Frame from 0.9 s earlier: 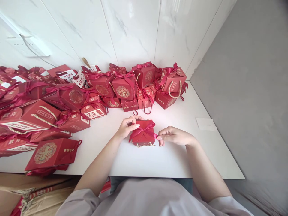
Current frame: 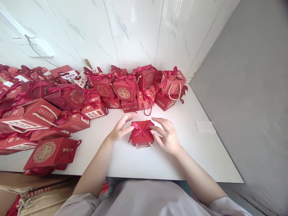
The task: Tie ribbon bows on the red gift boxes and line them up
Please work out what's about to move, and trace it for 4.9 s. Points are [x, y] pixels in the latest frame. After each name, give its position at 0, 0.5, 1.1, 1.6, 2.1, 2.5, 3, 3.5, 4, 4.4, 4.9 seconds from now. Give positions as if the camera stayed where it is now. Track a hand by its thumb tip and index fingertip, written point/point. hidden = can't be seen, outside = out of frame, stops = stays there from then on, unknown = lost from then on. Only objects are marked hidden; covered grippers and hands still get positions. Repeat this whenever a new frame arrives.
left hand: [134, 128]/[137, 117] [132, 132]/[131, 123] [140, 139]/[136, 122] [139, 140]/[134, 121] [141, 140]/[140, 126] [140, 140]/[139, 129] [139, 138]/[139, 130] [138, 138]/[137, 125] [138, 138]/[134, 123] [138, 138]/[137, 124] [138, 138]/[137, 126]
right hand: [153, 131]/[151, 129] [146, 138]/[147, 126] [146, 140]/[144, 122] [146, 141]/[145, 121] [148, 141]/[145, 131] [148, 141]/[145, 131] [148, 140]/[145, 130] [149, 138]/[146, 125] [149, 138]/[147, 122] [150, 137]/[146, 126] [150, 137]/[147, 123]

